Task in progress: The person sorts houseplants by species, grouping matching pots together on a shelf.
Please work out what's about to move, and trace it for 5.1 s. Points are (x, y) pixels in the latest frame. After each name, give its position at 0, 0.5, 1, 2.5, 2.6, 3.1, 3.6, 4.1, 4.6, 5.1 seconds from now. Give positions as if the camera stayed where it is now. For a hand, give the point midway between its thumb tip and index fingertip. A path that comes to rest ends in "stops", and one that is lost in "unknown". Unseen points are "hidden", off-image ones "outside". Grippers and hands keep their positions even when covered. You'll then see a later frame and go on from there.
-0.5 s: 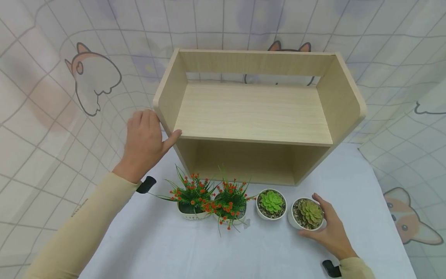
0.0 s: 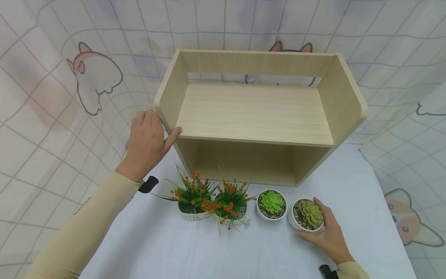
olive-green succulent in white pot: (307, 215) (306, 215) (306, 215) (310, 204) (311, 203) (315, 194) (318, 184) (321, 172) (311, 156) (295, 136)
right hand: (302, 212) (303, 212) (302, 213) (307, 203) (308, 202) (311, 194) (316, 185) (319, 174) (312, 159) (295, 138)

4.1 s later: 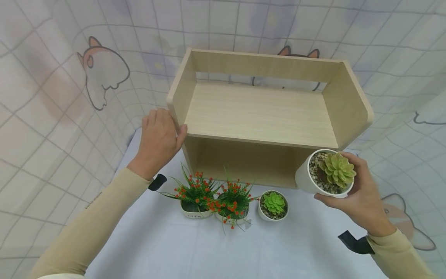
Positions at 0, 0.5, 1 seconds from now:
olive-green succulent in white pot: (327, 173) (319, 158) (306, 137)
right hand: (324, 175) (318, 161) (303, 140)

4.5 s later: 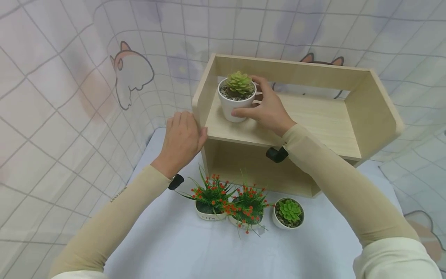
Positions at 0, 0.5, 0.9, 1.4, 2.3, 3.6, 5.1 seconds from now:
right hand: (239, 96) (263, 108) (277, 140) (293, 170) (297, 194) (288, 212) (292, 210)

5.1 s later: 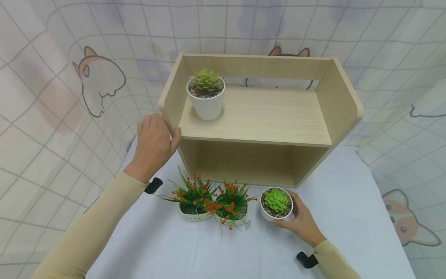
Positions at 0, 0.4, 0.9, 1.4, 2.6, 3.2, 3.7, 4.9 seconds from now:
bright green succulent in white pot: (276, 204) (278, 201) (280, 198) (285, 185) (302, 121) (295, 101) (292, 97) (292, 97)
right hand: (274, 203) (276, 201) (279, 198) (283, 188) (300, 125) (292, 104) (290, 100) (302, 110)

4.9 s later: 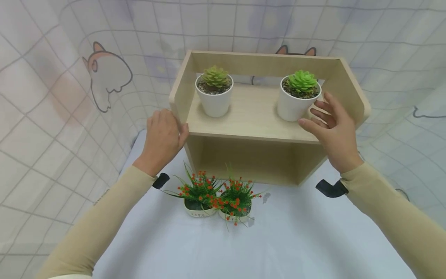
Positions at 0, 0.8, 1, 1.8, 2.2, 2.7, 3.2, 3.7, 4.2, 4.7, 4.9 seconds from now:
orange-flowered plant in oval pot: (236, 201) (236, 201) (236, 201) (236, 201) (236, 201) (236, 200) (238, 199) (254, 189) (264, 173) (269, 164) (270, 163)
right hand: (308, 108) (285, 169) (278, 178) (255, 199) (246, 205) (242, 206) (244, 205) (259, 192) (269, 177) (272, 169) (274, 167)

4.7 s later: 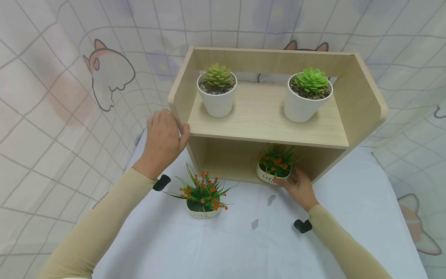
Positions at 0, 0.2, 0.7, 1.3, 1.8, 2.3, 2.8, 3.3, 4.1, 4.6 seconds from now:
orange-flowered plant in oval pot: (275, 166) (276, 165) (279, 162) (281, 160) stops
right hand: (278, 171) (280, 168) (281, 167) (284, 161) (285, 163) (289, 174) (271, 183) (246, 190) (214, 197) (212, 200)

